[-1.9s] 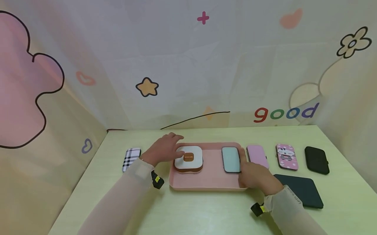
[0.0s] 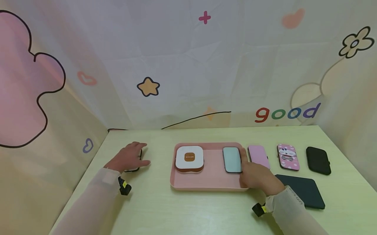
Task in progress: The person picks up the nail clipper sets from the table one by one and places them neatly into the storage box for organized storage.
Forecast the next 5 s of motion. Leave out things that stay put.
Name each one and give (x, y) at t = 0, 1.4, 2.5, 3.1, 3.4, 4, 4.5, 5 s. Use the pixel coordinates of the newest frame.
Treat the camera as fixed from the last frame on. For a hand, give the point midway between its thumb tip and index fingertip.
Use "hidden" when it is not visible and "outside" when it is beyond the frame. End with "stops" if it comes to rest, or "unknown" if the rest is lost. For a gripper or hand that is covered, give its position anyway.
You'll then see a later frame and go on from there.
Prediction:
black and white plaid nail clipper case: (135, 163) (135, 162) (142, 164) (147, 163) (150, 162) (159, 159) (168, 155) (180, 152)
left hand: (152, 151) (144, 159) (150, 161) (155, 159) (157, 158) (165, 155) (171, 152) (181, 149)

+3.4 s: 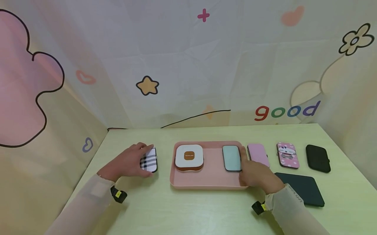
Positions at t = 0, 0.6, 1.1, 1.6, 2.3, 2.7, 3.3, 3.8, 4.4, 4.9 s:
black and white plaid nail clipper case: (149, 161) (157, 157) (164, 154) (175, 151) (189, 149) (196, 151) (206, 152) (214, 155) (217, 158) (216, 161)
left hand: (157, 157) (165, 154) (171, 151) (180, 148) (195, 146) (201, 148) (211, 150) (217, 152) (221, 156) (221, 158)

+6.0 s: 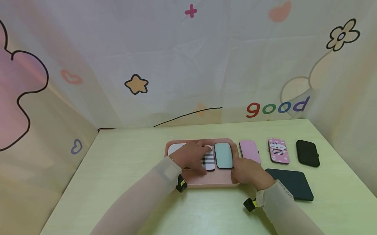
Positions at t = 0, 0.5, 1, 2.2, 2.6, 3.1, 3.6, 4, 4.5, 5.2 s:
left hand: (209, 158) (210, 158) (209, 156) (206, 145) (199, 144) (192, 148) (189, 148) (186, 151) (178, 158) (177, 153)
right hand: (230, 157) (230, 155) (230, 157) (230, 156) (230, 156) (230, 156) (229, 146) (217, 139) (215, 159) (217, 161)

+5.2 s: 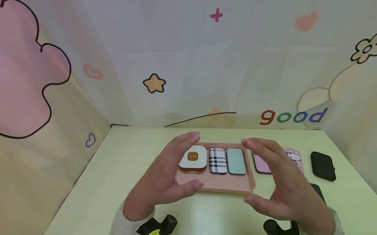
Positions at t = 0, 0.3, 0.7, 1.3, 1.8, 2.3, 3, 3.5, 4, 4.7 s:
left hand: (200, 156) (202, 159) (193, 144) (190, 142) (190, 149) (186, 157) (182, 157) stops
right hand: (244, 167) (244, 164) (246, 159) (248, 155) (247, 155) (246, 155) (242, 153) (238, 153) (236, 154) (249, 159)

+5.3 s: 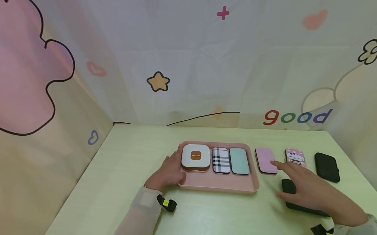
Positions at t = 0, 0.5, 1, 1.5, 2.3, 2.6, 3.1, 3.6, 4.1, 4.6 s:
large dark green nail clipper case: (299, 198) (299, 198) (304, 196) (304, 195) (288, 180) (279, 176) (262, 167) (234, 159) (213, 157) (201, 155)
right hand: (269, 174) (285, 187) (293, 191) (293, 191) (283, 180) (276, 177) (262, 167) (239, 160) (221, 157) (208, 155)

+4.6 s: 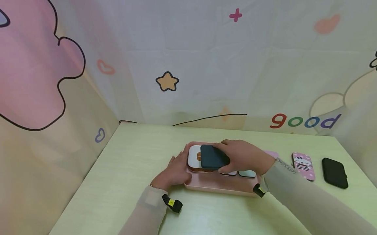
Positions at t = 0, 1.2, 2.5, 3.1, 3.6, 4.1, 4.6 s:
large dark green nail clipper case: (217, 157) (203, 158) (201, 156) stops
right hand: (215, 156) (202, 156) (197, 154) (197, 154) (198, 154) (211, 149) (227, 146)

